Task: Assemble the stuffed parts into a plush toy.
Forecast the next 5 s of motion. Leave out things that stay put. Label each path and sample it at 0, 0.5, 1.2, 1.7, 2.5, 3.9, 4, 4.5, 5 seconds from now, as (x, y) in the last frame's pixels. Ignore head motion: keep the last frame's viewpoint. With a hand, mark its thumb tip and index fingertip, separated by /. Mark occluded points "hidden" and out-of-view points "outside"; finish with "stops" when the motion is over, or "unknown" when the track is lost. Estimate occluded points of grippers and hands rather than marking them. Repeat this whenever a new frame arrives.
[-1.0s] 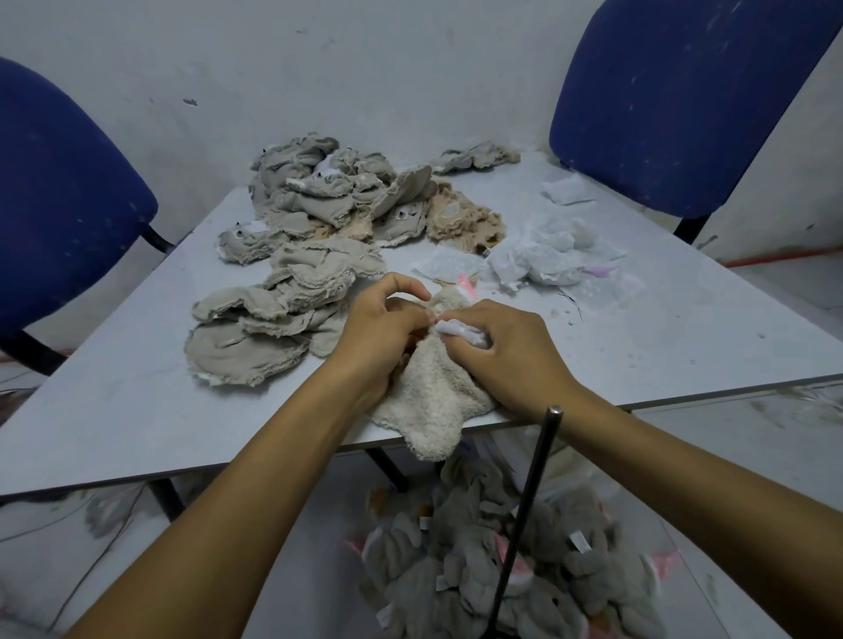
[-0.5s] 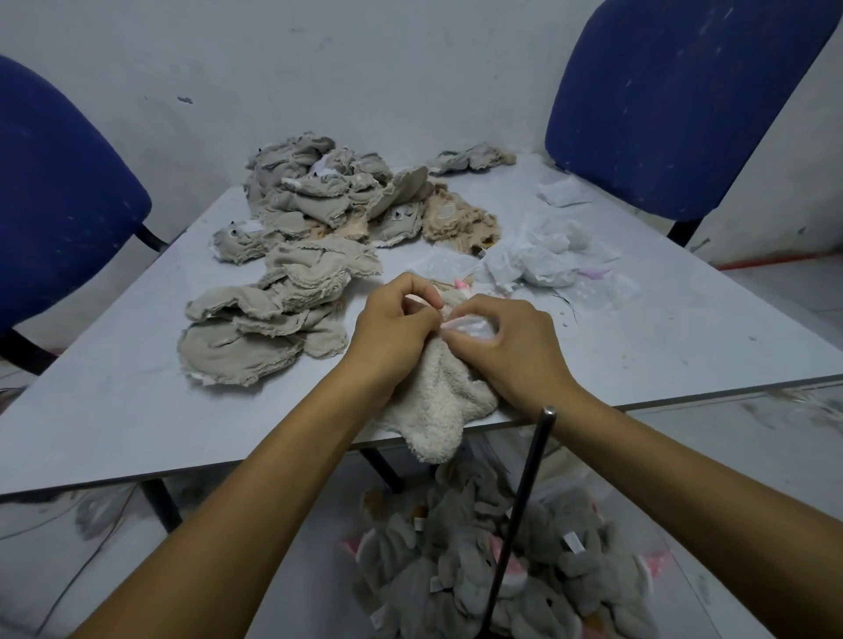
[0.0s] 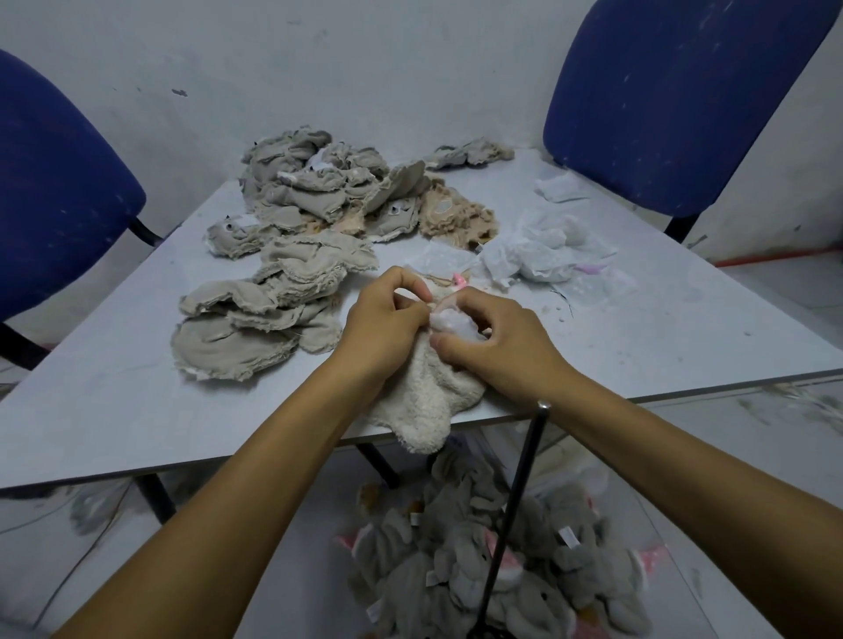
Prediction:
beige plush toy with pink hat: (427, 377) (464, 363) (478, 364) (448, 371) (445, 376) (447, 380) (450, 378) (476, 365) (459, 363)
small white stuffing pouch: (456, 323) (498, 251) (538, 298) (491, 322) hidden hidden hidden hidden hidden
left hand: (421, 311)/(430, 300) (451, 312)/(449, 303) (465, 318)/(464, 317) (445, 321)/(459, 305) (446, 310)/(446, 299) (446, 305)/(453, 297) (449, 301)/(454, 293) (481, 301)/(467, 287) (435, 326)/(454, 275)
right hand: (429, 336)/(431, 319) (464, 274)/(490, 223) (513, 305)/(533, 251) (467, 328)/(469, 301) (456, 331)/(441, 338) (447, 330)/(439, 324) (451, 325)/(454, 306) (509, 332)/(487, 291) (464, 335)/(451, 311)

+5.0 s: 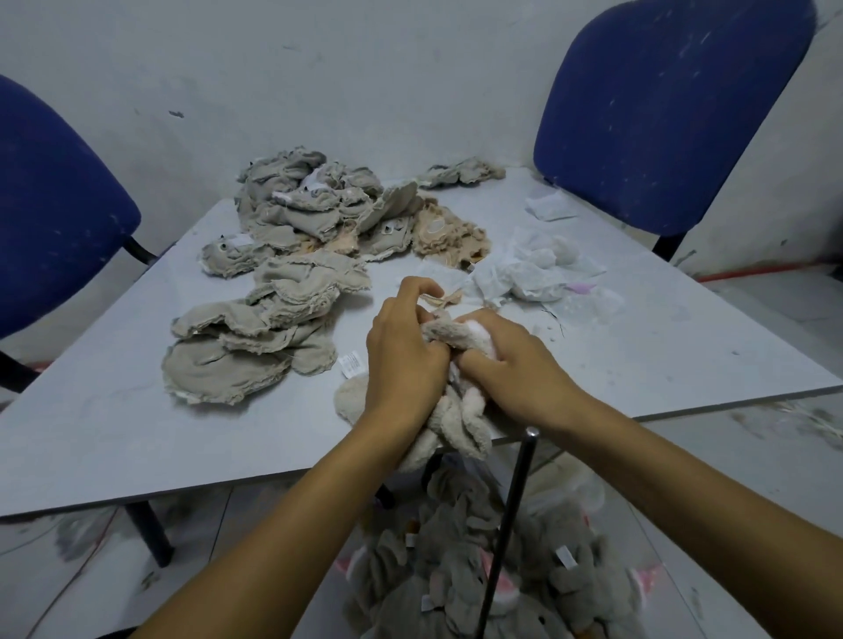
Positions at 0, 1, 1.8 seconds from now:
beige plush toy with pink hat: (452, 385) (455, 368) (450, 320)
left hand: (427, 347)/(446, 297) (441, 357)/(452, 258) (414, 279)/(401, 254)
right hand: (457, 357)/(443, 332) (466, 338)/(457, 240) (473, 254)/(469, 169)

